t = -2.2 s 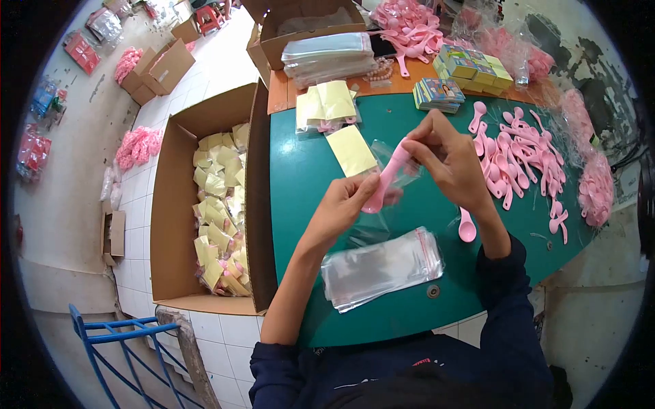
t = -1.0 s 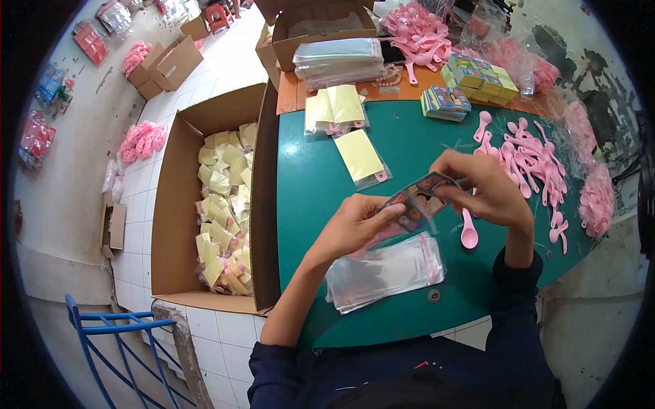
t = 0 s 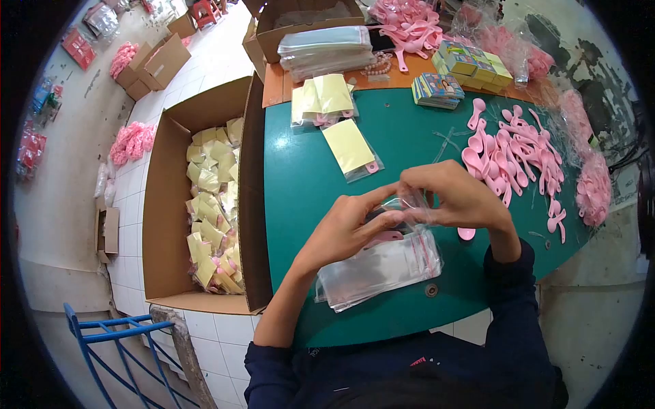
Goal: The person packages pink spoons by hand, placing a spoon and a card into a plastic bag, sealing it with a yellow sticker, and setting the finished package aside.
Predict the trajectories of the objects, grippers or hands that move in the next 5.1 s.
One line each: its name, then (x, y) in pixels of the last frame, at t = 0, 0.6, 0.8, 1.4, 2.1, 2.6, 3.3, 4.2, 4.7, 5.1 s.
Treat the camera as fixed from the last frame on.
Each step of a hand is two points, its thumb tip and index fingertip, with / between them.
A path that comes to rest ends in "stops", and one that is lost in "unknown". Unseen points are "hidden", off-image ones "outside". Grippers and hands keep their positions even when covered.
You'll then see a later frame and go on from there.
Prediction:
pink plastic spoon: (384, 237) (378, 211) (377, 203) hidden hidden (388, 218) (382, 289) (380, 296) (401, 200) hidden
clear plastic bag: (399, 218) (390, 198) (389, 191) (396, 179) (384, 184) (384, 194) (371, 264) (369, 264) (377, 177) (367, 88)
picture card with yellow back: (394, 210) (377, 193) (378, 187) (381, 157) (384, 172) (385, 184) (371, 253) (369, 259) (376, 169) (367, 84)
pink plastic spoon: (466, 231) (466, 231) (466, 231) (466, 231) (466, 231) (466, 231) (466, 231) (466, 231) (463, 216) (462, 211)
left hand: (401, 214)/(400, 181) (369, 215)/(367, 159) (361, 205)/(354, 149) (368, 189)/(358, 164) (366, 222)/(350, 184) (367, 224)/(378, 210) (351, 301)/(349, 293) (351, 301)/(346, 290) (353, 238)/(344, 200) (395, 251)/(392, 233)
right hand: (402, 215)/(411, 200) (413, 187)/(413, 178) (412, 185)/(416, 181) (408, 193)/(400, 172) (378, 245)/(380, 236) (510, 160)/(516, 147) (389, 300)/(393, 295) (389, 293)/(390, 284) (411, 202)/(405, 186) (453, 186)/(459, 174)

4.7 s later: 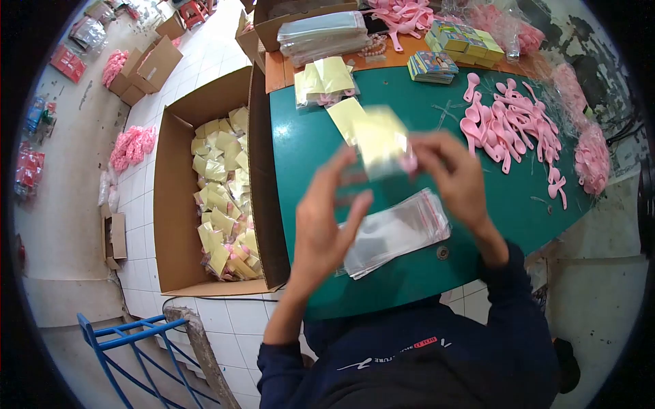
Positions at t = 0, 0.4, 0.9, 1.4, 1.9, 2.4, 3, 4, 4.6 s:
clear plastic bag: (384, 145) (365, 70) stops
picture card with yellow back: (382, 138) (365, 66) stops
pink plastic spoon: (465, 176) (464, 176) (431, 163) (421, 156) (372, 198) (364, 189) (381, 183) (397, 201) (395, 220)
clear plastic bag: hidden (394, 232) (396, 195) (393, 182) (379, 188) (378, 164) (390, 174) (402, 195) (379, 245)
picture card with yellow back: hidden hidden hidden hidden hidden (436, 61) (416, 149) (392, 189) (371, 234)
left hand: (367, 198)/(356, 163) (405, 215)/(401, 198) (397, 184)/(389, 177) (392, 177)/(389, 162) (371, 159)/(386, 165) (357, 146)/(375, 150) (390, 149)/(392, 146) (366, 212)/(343, 163) (365, 258)/(338, 218)
right hand: (418, 161)/(411, 148) (454, 154)/(460, 143) (433, 143)/(434, 135) (433, 136)/(435, 126) (415, 141)/(399, 146) (445, 57)/(450, 54) (418, 154)/(424, 141) (425, 187)/(427, 181) (398, 259)/(379, 237)

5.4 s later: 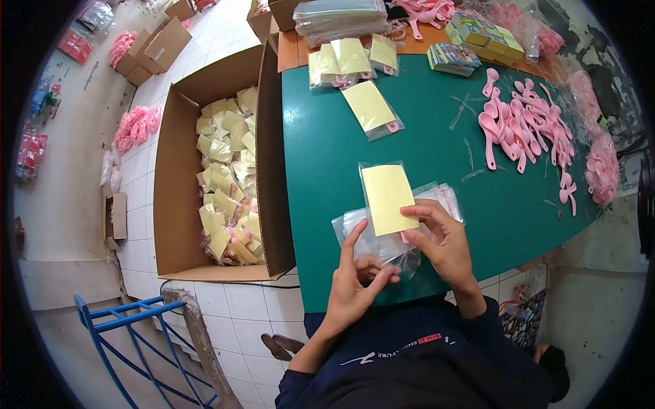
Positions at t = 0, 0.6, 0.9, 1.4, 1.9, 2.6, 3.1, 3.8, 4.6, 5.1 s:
pink plastic spoon: (406, 236) (404, 237) (403, 238) (402, 239) (400, 234) (402, 268) (402, 269) hidden hidden hidden
clear plastic bag: (390, 213) (385, 212) (384, 213) (385, 220) (385, 216) (385, 239) (386, 240) (351, 54) stops
picture card with yellow back: (389, 199) (385, 198) (383, 202) (384, 206) (382, 203) (385, 236) (385, 236) (350, 51) stops
pink plastic spoon: hidden hidden hidden hidden hidden hidden hidden hidden (464, 177) (449, 163)
clear plastic bag: hidden hidden hidden hidden hidden hidden hidden hidden (414, 177) (401, 187)
left hand: (390, 274)/(364, 226) (372, 270)/(358, 231) (373, 268)/(359, 230) (382, 264)/(377, 234) (383, 269)/(395, 260) (384, 282)/(377, 278) (377, 274)/(368, 266) (404, 181)/(394, 160) (402, 176)/(396, 169) (405, 174)/(401, 155)
right hand: (407, 235)/(404, 210) (401, 262)/(399, 246) (391, 279)/(395, 266) (430, 289)/(431, 278) (459, 231)/(453, 201) (412, 274)/(414, 267) (414, 262)/(415, 254) (477, 128)/(487, 114) (471, 181)/(462, 172) (466, 167)/(463, 156)

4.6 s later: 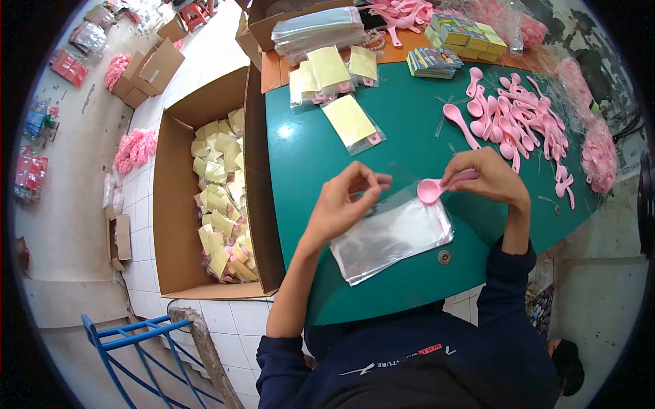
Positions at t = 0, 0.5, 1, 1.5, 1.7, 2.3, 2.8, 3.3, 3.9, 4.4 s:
pink plastic spoon: (446, 184) (428, 171) (411, 186) (391, 189) (374, 200) (343, 200) (349, 212) (352, 212) (370, 210) hidden
clear plastic bag: (394, 189) (382, 200) (393, 192) (387, 189) (379, 191) (358, 175) (365, 184) (363, 197) (387, 203) (397, 219)
picture card with yellow back: hidden hidden hidden hidden hidden hidden (458, 49) (404, 154) (400, 188) (398, 210)
left hand: (382, 189)/(376, 182) (384, 187)/(381, 168) (392, 189)/(394, 168) (383, 172)/(391, 180) (372, 162)/(386, 172) (342, 147)/(364, 149) (354, 159)/(376, 164) (363, 161)/(378, 168) (380, 179)/(388, 173) (395, 217)/(375, 164)
right hand: (454, 187)/(444, 178) (446, 174)/(442, 163) (439, 178)/(430, 172) (419, 169)/(418, 152) (414, 195)/(396, 170) (437, 45)/(448, 54) (447, 52)/(460, 48) (401, 152)/(417, 133) (419, 179)/(419, 169) (403, 220)/(391, 205)

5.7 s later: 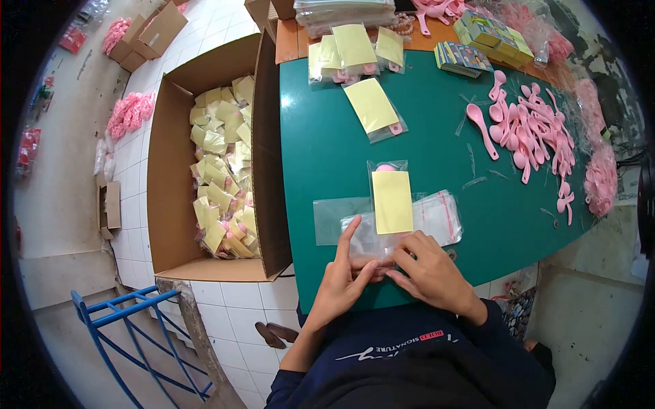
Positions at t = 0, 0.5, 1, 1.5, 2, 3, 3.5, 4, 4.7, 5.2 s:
pink plastic spoon: (386, 170) (383, 170) (385, 165) (417, 219) (411, 228) (411, 247) hidden hidden hidden hidden
clear plastic bag: (391, 212) (390, 213) (391, 212) (401, 212) (395, 206) (392, 216) (416, 67) stops
picture card with yellow back: (392, 201) (391, 203) (390, 198) (399, 193) (394, 198) (392, 214) (415, 65) stops
pink plastic spoon: (482, 130) (482, 130) (482, 130) (482, 130) (482, 130) (482, 130) (484, 126) (466, 165) (426, 210) (384, 270)
clear plastic bag: (343, 221) (343, 221) (343, 221) (343, 221) (343, 221) (343, 221) (363, 218) (383, 216) (411, 224) (409, 280)
left hand: (375, 262)/(352, 220) (375, 264)/(339, 220) (378, 254)/(381, 233) (373, 255)/(372, 222) (382, 239)/(376, 232) (377, 245)/(375, 232) (396, 180)/(390, 156) (396, 196)/(387, 187) (409, 208)/(410, 206) (394, 262)/(415, 262)
right hand: (394, 276)/(395, 261) (393, 278)/(390, 263) (510, 192)/(509, 184) (415, 234)/(424, 222) (416, 235)/(425, 227) (419, 234)/(415, 221) (486, 130)/(491, 122) (487, 162)/(487, 150) (449, 191)/(441, 172) (476, 53)/(486, 61)

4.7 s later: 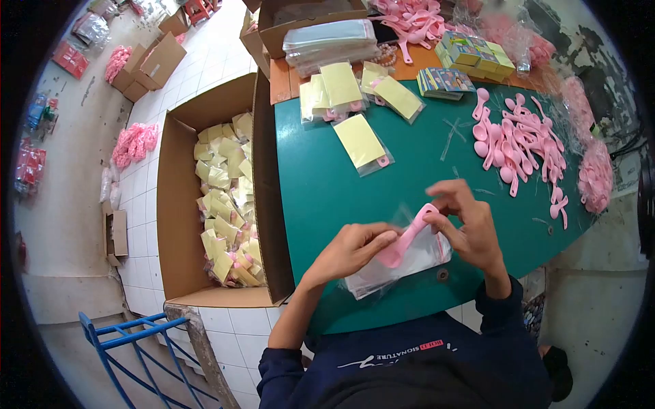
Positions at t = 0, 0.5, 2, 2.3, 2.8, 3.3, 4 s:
pink plastic spoon: (408, 236) (370, 292) (396, 277) (405, 282) (391, 268) (381, 250) (387, 262)
clear plastic bag: (399, 248) (393, 298) (399, 271) (409, 273) (408, 264) (375, 230) (373, 243)
picture card with yellow back: hidden (448, 80) (392, 267) (394, 268) (394, 251) (373, 216) (371, 231)
left hand: (394, 235)/(397, 233) (377, 285)/(398, 283) (375, 281)/(362, 222) (377, 276)/(358, 222) (378, 259)/(349, 212) (370, 277)/(354, 243) (369, 301)/(348, 253)
right hand: (426, 218)/(418, 202) (458, 75)/(468, 81) (424, 266)/(433, 259) (423, 266)/(425, 260) (417, 267)/(410, 257) (401, 295)/(395, 263) (380, 307)/(382, 295)

